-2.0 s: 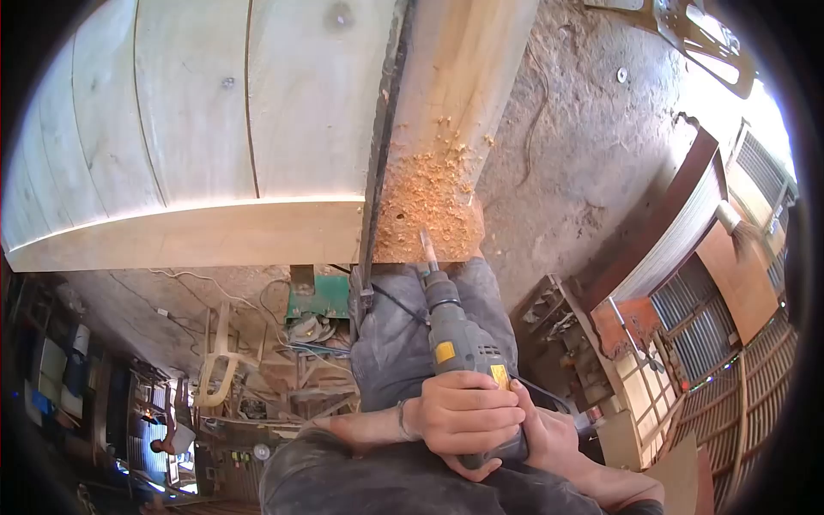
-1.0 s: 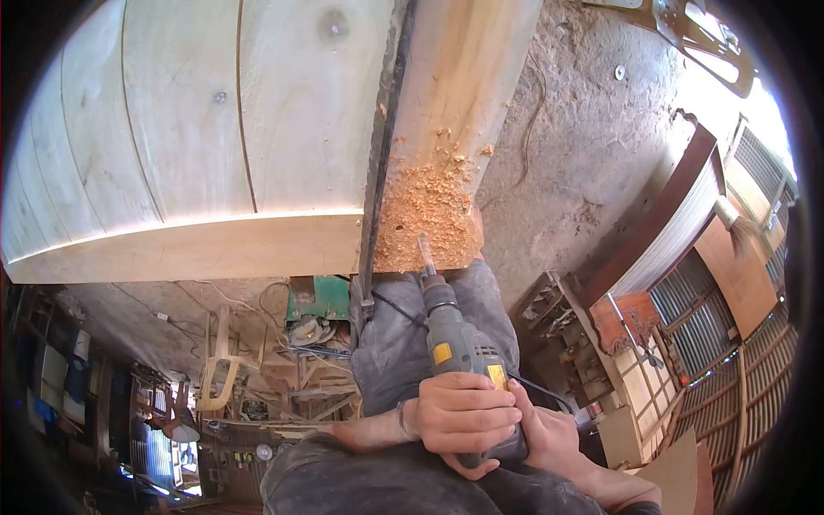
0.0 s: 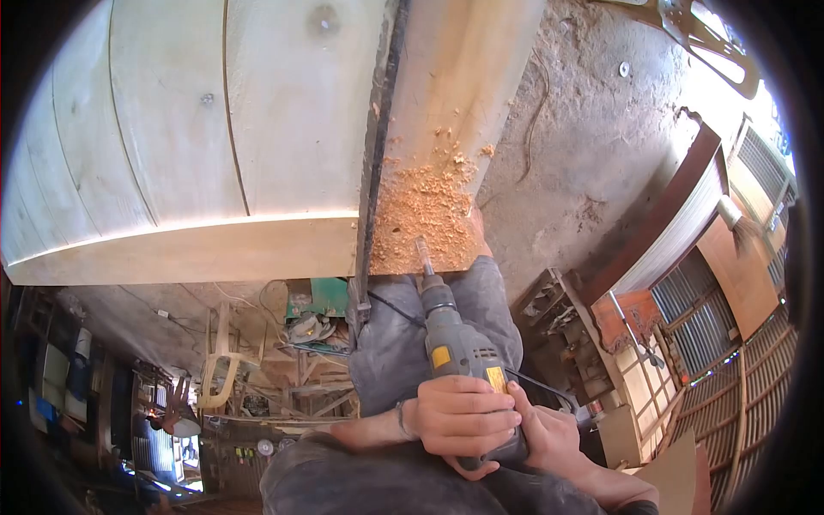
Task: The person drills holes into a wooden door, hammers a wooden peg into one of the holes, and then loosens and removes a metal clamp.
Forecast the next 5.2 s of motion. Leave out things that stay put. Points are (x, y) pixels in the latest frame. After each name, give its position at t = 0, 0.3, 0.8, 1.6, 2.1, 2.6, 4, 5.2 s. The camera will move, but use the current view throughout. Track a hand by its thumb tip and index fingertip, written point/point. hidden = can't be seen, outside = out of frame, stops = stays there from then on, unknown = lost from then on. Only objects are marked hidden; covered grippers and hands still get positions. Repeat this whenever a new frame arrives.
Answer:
grey electric drill: (460, 358) (462, 356) (460, 355) (457, 339) (526, 462) (608, 425) (724, 367) hidden
left hand: (496, 455)/(505, 433) (505, 446)/(509, 425) (501, 444)/(508, 422) (486, 416)/(499, 389) (545, 503)/(552, 494) (448, 351)/(434, 338) (565, 241)/(554, 221) unknown
right hand: (514, 440)/(512, 386) (515, 435)/(514, 381) (516, 431)/(511, 377) (472, 423)/(501, 350) (519, 482)/(550, 449) (595, 440)/(601, 428) (694, 386)/(703, 371) unknown

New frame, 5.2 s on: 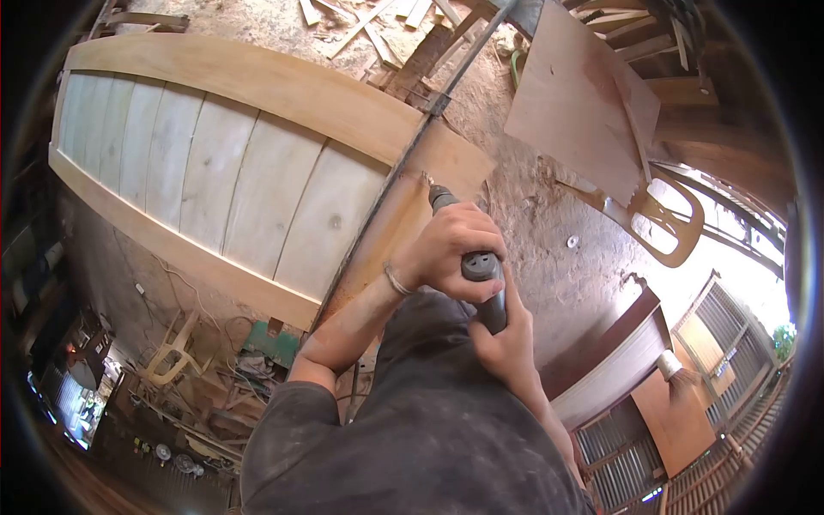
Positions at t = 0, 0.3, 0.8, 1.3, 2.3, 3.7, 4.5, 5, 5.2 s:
grey electric drill: (465, 241) (453, 226) (448, 217) (445, 200) (436, 198) (440, 196) (439, 184) stops
left hand: (491, 285)/(497, 259) (475, 276)/(484, 250) (474, 260)/(488, 234) (479, 232)/(489, 216) (453, 208)/(462, 199) (464, 207)/(470, 198) (457, 181)/(466, 175) stops
right hand: (476, 322)/(502, 264) (460, 314)/(495, 253) (450, 305)/(492, 249) (453, 303)/(490, 232) (438, 284)/(480, 230) (459, 278)/(482, 208) (467, 266)/(480, 200) stops

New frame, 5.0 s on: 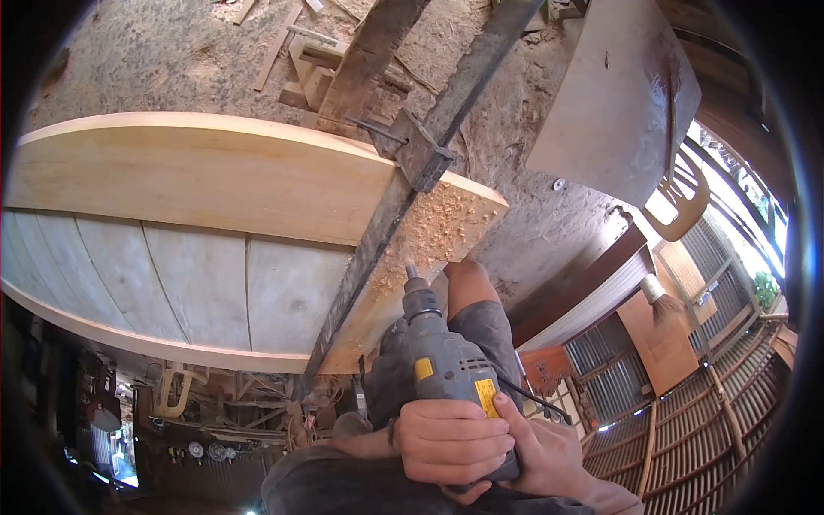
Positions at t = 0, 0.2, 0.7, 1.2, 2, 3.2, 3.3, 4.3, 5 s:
grey electric drill: (447, 371) (448, 368) (450, 361) (445, 342) (508, 409) (490, 382) (491, 382) (487, 377) (487, 362)
left hand: (486, 470)/(497, 452) (490, 464)/(499, 448) (491, 457)/(499, 439) (471, 419)/(487, 390) (539, 476)/(550, 464) (533, 478)/(544, 453) (537, 477)/(547, 452) (528, 467)/(535, 446) (534, 452)/(537, 430)
right hand: (485, 473)/(505, 395) (486, 470)/(505, 393) (482, 466)/(504, 385) (474, 426)/(495, 349) (505, 479)/(542, 421) (505, 476)/(542, 407) (507, 477)/(543, 406) (528, 453)/(537, 397) (533, 438)/(538, 382)

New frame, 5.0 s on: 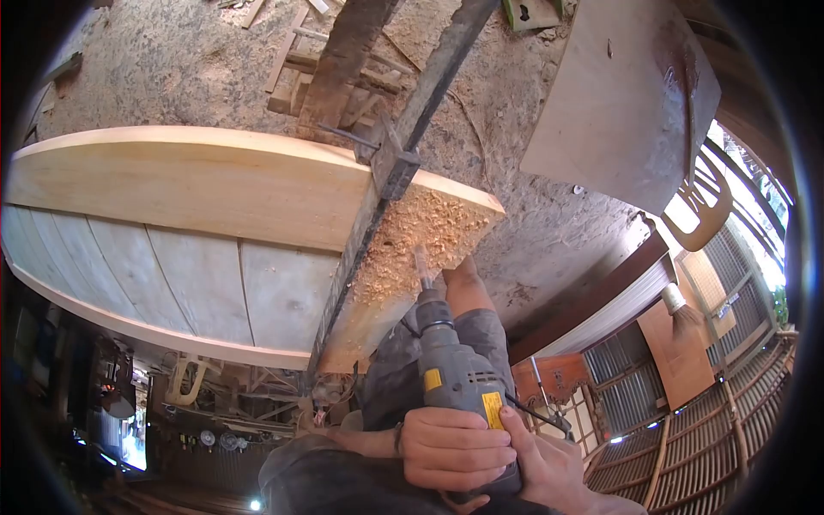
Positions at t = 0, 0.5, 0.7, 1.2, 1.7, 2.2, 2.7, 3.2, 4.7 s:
grey electric drill: (456, 381) (458, 374) (458, 372) (443, 350) (459, 489) (459, 499) (475, 493) (424, 494) (288, 475)
left hand: (486, 485)/(495, 462) (487, 474)/(496, 452) (486, 474)/(496, 453) (471, 429)/(483, 400) outside outside/(495, 513) (491, 498)/(491, 497) (430, 502)/(429, 500) (296, 478)/(294, 472)
right hand: (503, 464)/(511, 408) (502, 457)/(511, 400) (500, 459)/(511, 398) (472, 431)/(501, 358) outside/(511, 485) (494, 500)/(499, 483) (501, 483)/(489, 479) (450, 487)/(426, 484) (304, 480)/(286, 474)

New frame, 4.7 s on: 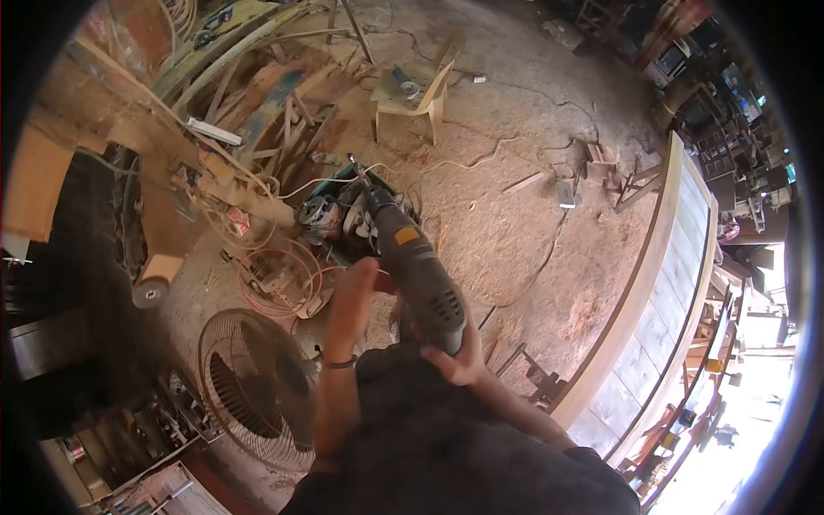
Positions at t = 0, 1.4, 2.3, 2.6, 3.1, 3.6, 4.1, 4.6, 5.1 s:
grey electric drill: (417, 268) (430, 70) hidden hidden hidden hidden hidden hidden hidden
left hand: (367, 263)/(381, 268) (437, 77)/(429, 75) (469, 132)/(460, 132) (556, 199)/(548, 199) (508, 384)/(512, 375) (489, 402)/(497, 396) (460, 474)/(463, 466) outside (594, 511)/(592, 508)
right hand: (426, 352)/(448, 287) (516, 197)/(518, 203) (446, 222)/(443, 227) (414, 285)/(412, 288) (386, 346)/(385, 351) outside outside outside outside

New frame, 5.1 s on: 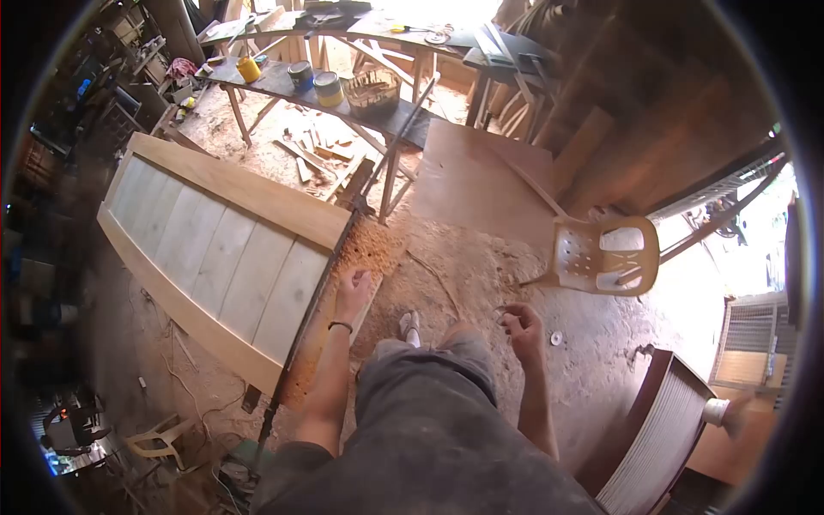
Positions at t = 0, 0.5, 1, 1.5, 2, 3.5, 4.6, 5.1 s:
small wooden pegs: hidden hidden hidden (369, 75) (424, 305) (460, 416) (370, 282) (379, 287)
left hand: (367, 274)/(368, 274) (363, 95)/(357, 92) (370, 99)/(364, 94) (370, 71)/(372, 76) (424, 292)/(433, 299) (445, 418)/(449, 408) (365, 272)/(370, 267) (352, 291)/(376, 285)
right hand: (511, 315)/(508, 310) (571, 117)/(569, 114) (553, 91)/(555, 88) (548, 92)/(551, 92) (538, 134)/(538, 125) (569, 285)/(561, 277) (526, 72)/(527, 76) (526, 73)/(529, 79)

